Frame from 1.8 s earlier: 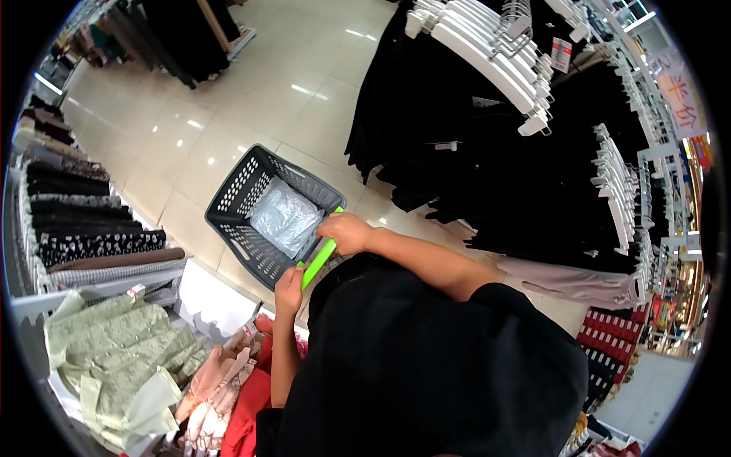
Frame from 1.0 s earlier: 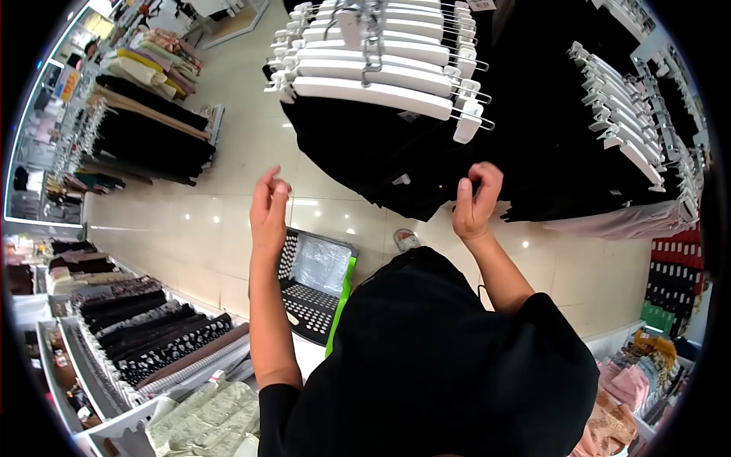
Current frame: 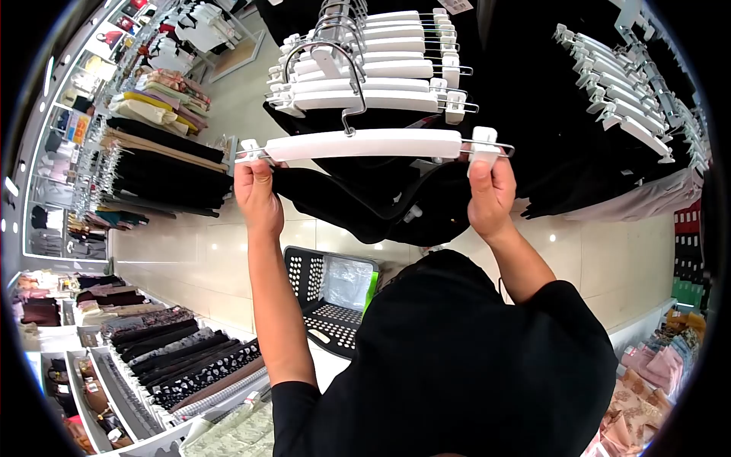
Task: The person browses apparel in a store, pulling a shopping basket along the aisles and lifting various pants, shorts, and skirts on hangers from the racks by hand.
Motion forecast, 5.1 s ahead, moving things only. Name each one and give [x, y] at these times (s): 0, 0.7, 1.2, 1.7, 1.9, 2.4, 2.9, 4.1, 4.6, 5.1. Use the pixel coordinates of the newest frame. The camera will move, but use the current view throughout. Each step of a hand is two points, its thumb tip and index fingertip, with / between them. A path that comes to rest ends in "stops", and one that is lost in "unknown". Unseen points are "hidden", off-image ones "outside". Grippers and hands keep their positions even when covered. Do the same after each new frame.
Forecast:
gray shopping basket with green handle: [329, 295] [329, 295] [329, 295] [329, 295] [329, 295] [329, 295] [329, 295] [329, 295] [329, 295] [310, 309]
black pants on white clip hanger: [368, 189] [361, 264] [313, 311] [315, 306] [324, 287] [362, 235] [337, 236] [361, 191] [365, 161] [365, 161]
left hand: [250, 161]/[264, 149] [243, 246]/[264, 232] [212, 298]/[241, 298] [210, 294]/[240, 295] [218, 278]/[248, 277] [265, 236]/[285, 232] [250, 264]/[263, 253] [230, 161]/[252, 148] [317, 268]/[320, 255] [360, 343]/[358, 342]
right hand: [477, 167]/[462, 150] [425, 275]/[420, 260] [382, 366]/[362, 357] [392, 359]/[374, 351] [394, 345]/[379, 328] [422, 176]/[416, 194] [368, 164]/[378, 182] [466, 151]/[450, 162] [437, 196]/[443, 183] [346, 319]/[343, 307]

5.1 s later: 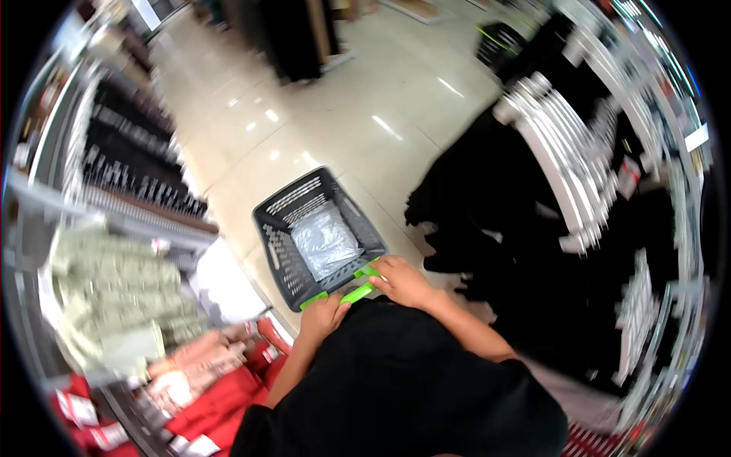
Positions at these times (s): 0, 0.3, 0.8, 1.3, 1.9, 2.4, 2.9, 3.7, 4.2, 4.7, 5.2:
gray shopping basket with green handle: [318, 236] [291, 248] [280, 255] [305, 220] [343, 180] [337, 150] [326, 116] [382, 101] [400, 77] [401, 59] [409, 51]
left hand: [347, 304]/[340, 301] [340, 310]/[326, 308] [330, 311]/[322, 306] [317, 285]/[306, 289] [282, 229]/[275, 232] [266, 182]/[261, 183] [272, 131]/[268, 133] [321, 90]/[314, 92] [356, 70]/[349, 73] [374, 57]/[365, 62] [389, 52]/[379, 57]
right hand: [374, 279]/[374, 266] [344, 281]/[353, 282] [342, 277]/[349, 280] [329, 272]/[339, 275] [320, 257]/[310, 243] [288, 214]/[293, 209] [274, 156]/[280, 156] [319, 111]/[323, 112] [356, 83]/[360, 84] [373, 77]/[380, 79] [389, 68]/[396, 72]

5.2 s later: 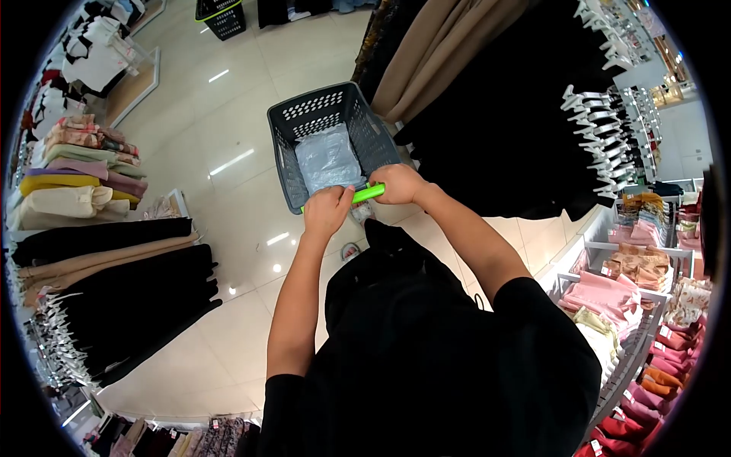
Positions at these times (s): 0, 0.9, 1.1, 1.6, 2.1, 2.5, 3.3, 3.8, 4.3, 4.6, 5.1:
gray shopping basket with green handle: [329, 145] [305, 61] [304, 49] [293, 29] [293, 14] [307, 1] outside outside outside outside outside
left hand: [351, 188]/[340, 201] [297, 78]/[290, 95] [291, 64]/[283, 80] [277, 33]/[269, 45] [269, 12]/[265, 19] outside/[275, 0] outside outside outside outside outside
right hand: [375, 197]/[377, 188] [324, 86]/[323, 81] [319, 69]/[315, 65] [293, 41]/[297, 38] [279, 22]/[285, 22] [284, 6]/[289, 6] outside outside outside outside outside

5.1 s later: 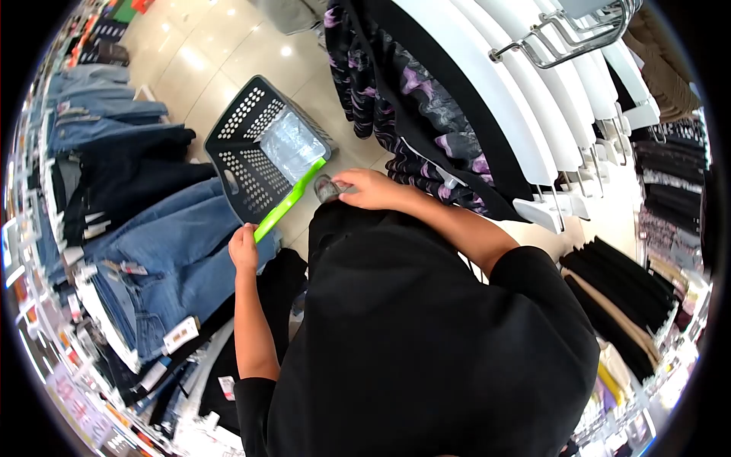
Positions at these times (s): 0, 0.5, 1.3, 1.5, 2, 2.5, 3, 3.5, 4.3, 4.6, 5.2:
gray shopping basket with green handle: [271, 153] [230, 138] [239, 142] stops
purple floral pants on white clip hanger: [417, 114] [417, 114] [417, 114] [417, 114] [415, 110] [409, 121] [403, 134] [391, 144] [337, 218] [324, 230] [322, 234]
left hand: [246, 224]/[255, 228] [244, 201]/[247, 217] [284, 117]/[292, 108] [319, 75]/[320, 46] [336, 67]/[340, 46] [296, 53]/[294, 58] [305, 11]/outside outside [222, 218]/[244, 196] [213, 236]/[228, 229] [209, 237]/[226, 232]
right hand: [343, 197]/[336, 181] [302, 173]/[302, 161] [359, 180]/[368, 166] [417, 202]/[432, 194] [444, 194]/[464, 191] [474, 225]/[483, 210] [499, 252]/[520, 206] [537, 267]/[541, 221] [392, 375]/[371, 309] [378, 365]/[356, 330] [382, 371]/[354, 333]

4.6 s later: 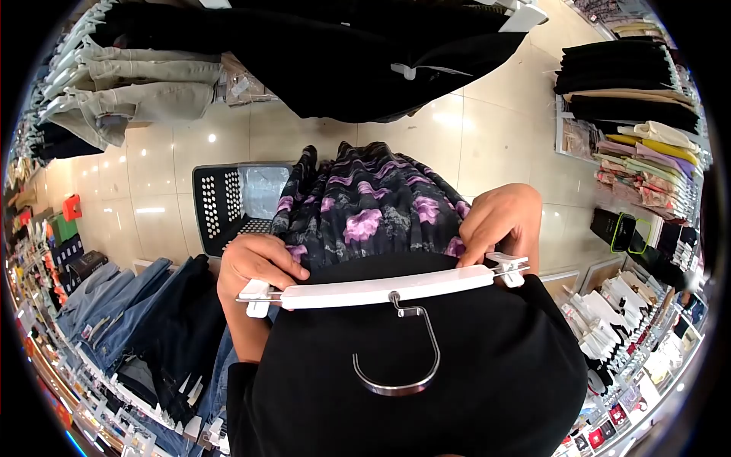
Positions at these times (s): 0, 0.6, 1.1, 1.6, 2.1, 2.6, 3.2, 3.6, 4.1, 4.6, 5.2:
purple floral pants on white clip hanger: [368, 217] [369, 221] [370, 219] [370, 216] [363, 199] [351, 196] [356, 190] [361, 186] [373, 178] [390, 128] [363, 75]
left hand: [287, 302]/[294, 285] [284, 306]/[294, 290] [284, 307]/[294, 292] [299, 295]/[301, 280] [264, 201]/[284, 200] [236, 204]/[282, 199] [257, 202]/[277, 193] [269, 193]/[276, 178] [280, 170]/[286, 157] [254, 99]/[254, 78] [182, 50]/[197, 27]
right hand: [505, 280]/[465, 268] [512, 282]/[466, 272] [509, 282]/[465, 274] [521, 277]/[468, 263] [463, 150]/[418, 169] [437, 133]/[419, 151] [442, 130]/[415, 141] [472, 132]/[432, 156] [490, 151]/[448, 153] [548, 133]/[508, 99] [563, 70]/[504, 42]

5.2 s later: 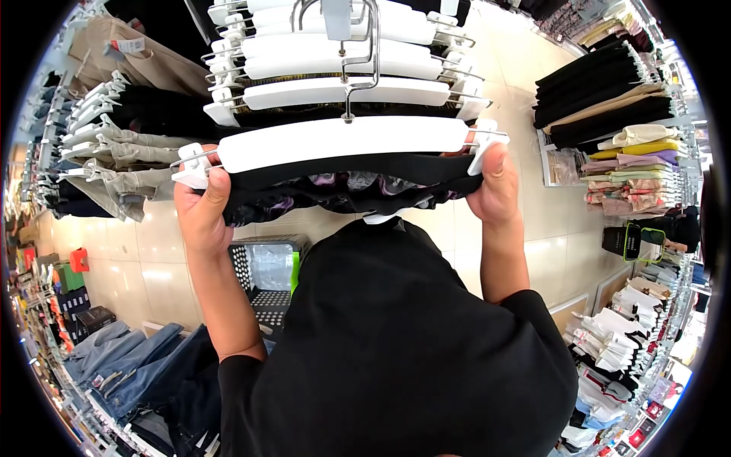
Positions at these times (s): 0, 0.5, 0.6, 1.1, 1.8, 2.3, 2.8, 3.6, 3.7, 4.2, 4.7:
gray shopping basket with green handle: [265, 280] [265, 280] [265, 280] [265, 280] [265, 280] [265, 280] [175, 331] [128, 266] [113, 254] [97, 250] [96, 269]
purple floral pants on white clip hanger: [348, 183] [349, 172] [349, 175] [357, 186] [357, 191] [343, 163] stops
left hand: [212, 175]/[216, 146] [263, 172]/[262, 155] [283, 188]/[280, 173] [293, 230]/[289, 205] [282, 241]/[282, 232] [275, 290]/[267, 268] [261, 318]/[254, 310] [208, 305]/[206, 304] [204, 299]/[200, 296] [185, 299]/[183, 297] [171, 289]/[169, 285]
right hand: [503, 151]/[456, 134] [448, 168]/[434, 139] [429, 181]/[427, 158] [419, 223]/[419, 211] [421, 226]/[422, 214] [384, 240]/[392, 220] [270, 306]/[266, 292] [206, 286]/[198, 277] [195, 291]/[182, 283] [181, 288]/[178, 289] [163, 276]/[176, 276]

